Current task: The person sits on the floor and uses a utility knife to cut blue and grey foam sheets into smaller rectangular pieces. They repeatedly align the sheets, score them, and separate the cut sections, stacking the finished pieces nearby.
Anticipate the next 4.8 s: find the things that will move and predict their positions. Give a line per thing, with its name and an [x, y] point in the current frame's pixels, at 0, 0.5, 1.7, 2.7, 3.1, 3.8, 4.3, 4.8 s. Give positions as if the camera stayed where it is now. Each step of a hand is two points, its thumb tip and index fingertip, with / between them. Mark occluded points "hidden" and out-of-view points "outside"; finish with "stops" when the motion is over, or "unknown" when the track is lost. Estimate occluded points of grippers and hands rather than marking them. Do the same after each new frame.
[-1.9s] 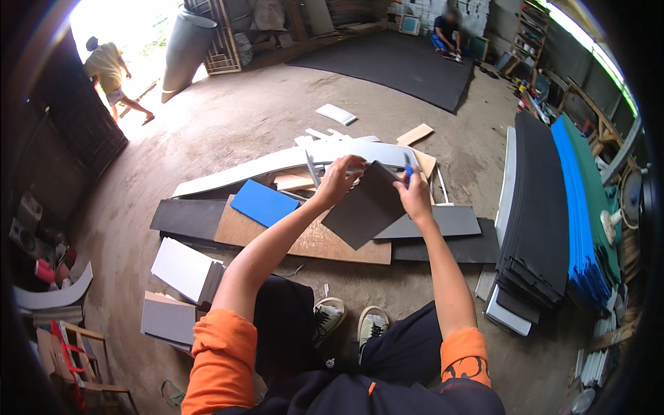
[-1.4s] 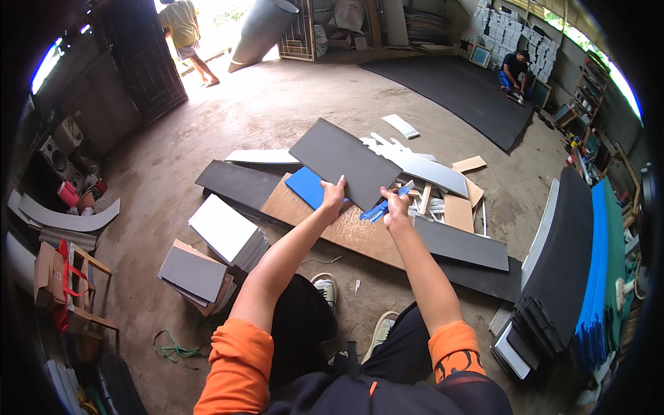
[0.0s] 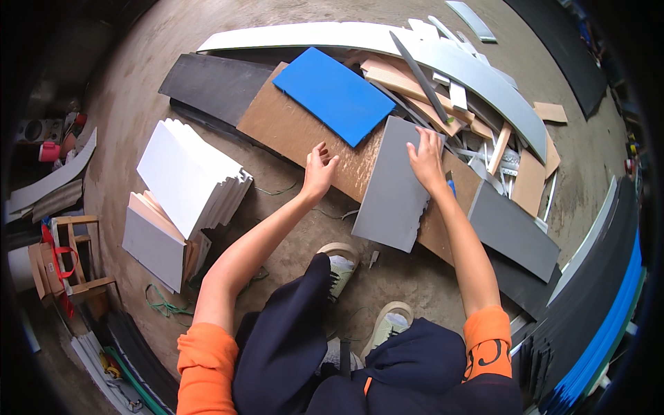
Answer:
short grey foam sheet: [395, 185] [395, 195] [421, 189] [427, 184] [428, 181] [431, 183] [432, 184] [435, 189]
blue foam rectangle: [333, 94] [324, 92] [382, 172] [387, 177] stops
left hand: [338, 157]/[324, 143] [334, 117]/[315, 110] [362, 184]/[345, 154] [368, 192]/[352, 153] [368, 194]/[354, 153] [367, 193]/[353, 151] [366, 193]/[353, 152] [368, 192]/[343, 146]
right hand: [412, 146]/[423, 127] [374, 107]/[384, 91] [421, 196]/[427, 187] [422, 195]/[423, 190] [422, 195]/[423, 190] [423, 195]/[424, 189] [422, 196]/[424, 189] [440, 196]/[447, 188]

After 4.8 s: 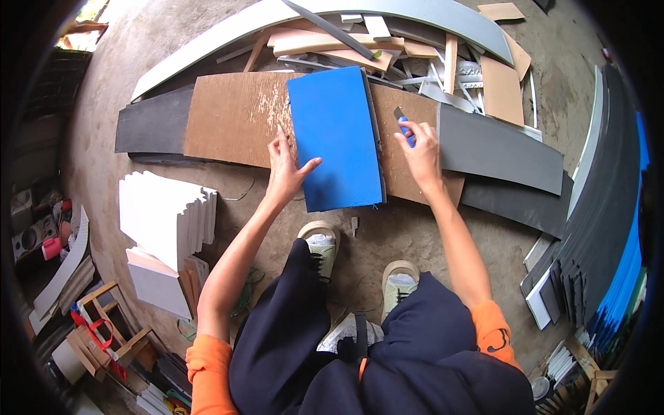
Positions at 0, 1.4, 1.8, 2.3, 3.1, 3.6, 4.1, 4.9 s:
blue utility knife: [409, 132] [392, 128] [393, 225] [392, 123] [396, 231] [395, 126] [388, 132] [400, 182]
left hand: [318, 161]/[277, 127] [363, 172]/[352, 99] [362, 167]/[350, 96] [365, 170]/[352, 101] unknown
right hand: [396, 136]/[402, 125] [380, 110]/[382, 123] [392, 228]/[397, 226] [372, 81]/[383, 80] [390, 214]/[393, 213] [378, 93]/[385, 94] [373, 105]/[381, 98] [392, 168]/[399, 166]

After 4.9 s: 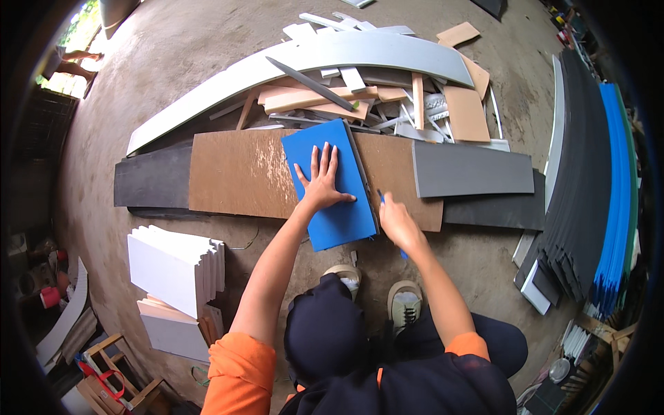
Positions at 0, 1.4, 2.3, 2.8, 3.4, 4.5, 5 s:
short grey foam sheet: [364, 174] [364, 174] [364, 174] [361, 168] [355, 163] [364, 244] [368, 234]
blue foam rectangle: [330, 185] [330, 185] [330, 185] [329, 185] [272, 197] [266, 194] [266, 194]
blue utility knife: [390, 216] [382, 245] [392, 184] [379, 181] [396, 133] [441, 172] [416, 166]
right hand: [381, 205]/[387, 202] [378, 246]/[384, 243] [384, 180]/[393, 179] [361, 170]/[372, 161] [377, 139]/[388, 121] [434, 192]/[440, 176] [417, 179]/[423, 177]

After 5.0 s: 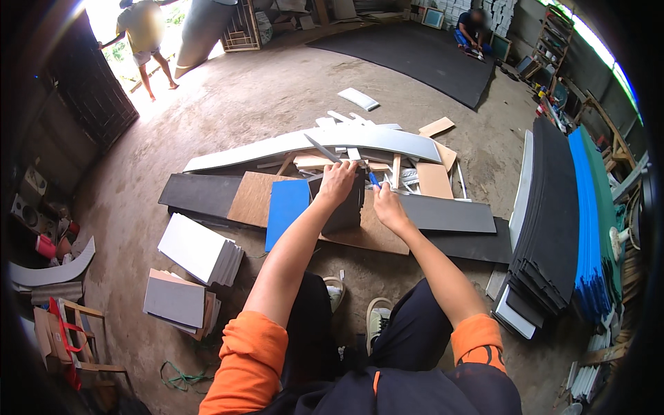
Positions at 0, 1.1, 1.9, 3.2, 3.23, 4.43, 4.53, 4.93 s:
blue utility knife: [375, 181] [367, 188] [368, 194] [368, 213] [369, 213] [368, 237] [367, 237] [365, 225]
left hand: [354, 176]/[354, 165] [349, 179]/[352, 168] [347, 180]/[349, 170] [363, 182]/[361, 169] [363, 183]/[361, 170] [369, 179]/[364, 171] stops
right hand: [374, 185]/[381, 190] [367, 191]/[374, 196] [366, 196]/[374, 199] [366, 214]/[372, 220] [366, 215]/[373, 220] [367, 239]/[371, 245] [368, 238]/[371, 245] [365, 229]/[368, 232]

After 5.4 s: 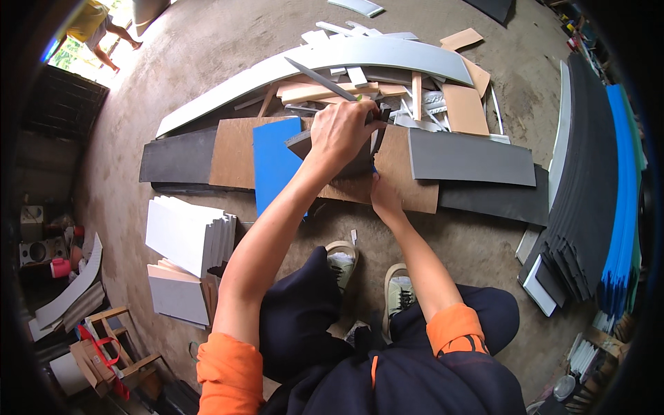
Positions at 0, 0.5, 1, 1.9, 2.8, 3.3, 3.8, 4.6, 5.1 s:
short grey foam sheet: [345, 159] [340, 158] [327, 158] [361, 130] [343, 149] [270, 152] [175, 270] [174, 302] [176, 298]
blue utility knife: [376, 176] [372, 189] [385, 203] [398, 179] stops
thin grey foam strip: [380, 137] [375, 139] [358, 130] [377, 72] [455, 91] hidden hidden hidden hidden
left hand: [382, 127]/[370, 115] [380, 121]/[367, 109] [362, 113]/[346, 104] [308, 63]/[304, 64] [266, 116]/[268, 123] [257, 188]/[240, 169] [204, 302]/[188, 299] [210, 294]/[189, 300] [309, 207]/[300, 186]
right hand: [373, 176]/[379, 182] [373, 191]/[378, 197] [387, 206]/[393, 210] [448, 133]/[448, 118] [468, 134]/[469, 139] [314, 175]/[320, 157] [205, 259]/[193, 242] [205, 276]/[197, 271] [387, 152]/[381, 149]

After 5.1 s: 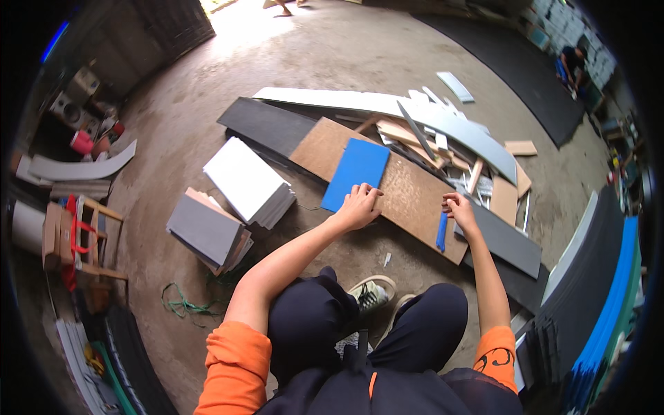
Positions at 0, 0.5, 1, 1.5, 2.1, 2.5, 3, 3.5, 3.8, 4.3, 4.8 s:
blue foam rectangle: [356, 174] [356, 174] [356, 174] [356, 174] [356, 174] [349, 182] [369, 167] [414, 200] [415, 200] [407, 200] [405, 201]
blue utility knife: [442, 228] [440, 221] [490, 248] [500, 239] [447, 209] [434, 207] [465, 217] [476, 228] stops
long grey foam sheet: [501, 238] [501, 238] [492, 237] [482, 233] [425, 217] [422, 219] [425, 221] [423, 239] stops
left hand: [375, 212]/[376, 193] [387, 214]/[389, 203] [458, 215]/[451, 199] [447, 191]/[441, 192] [363, 175]/[359, 174] [334, 203]/[314, 197] [320, 153]/[326, 159] [386, 168]/[380, 169] [373, 194]/[371, 183] [363, 200]/[363, 189] [360, 203]/[360, 194]
right hand: [443, 201]/[439, 198] [432, 234]/[443, 222] [482, 257]/[484, 254] [491, 247]/[493, 242] [440, 214]/[447, 209] [425, 218]/[441, 214] [460, 226]/[470, 223] [464, 227]/[468, 222] [454, 227]/[459, 222] [444, 229]/[451, 220] [442, 229]/[449, 221]

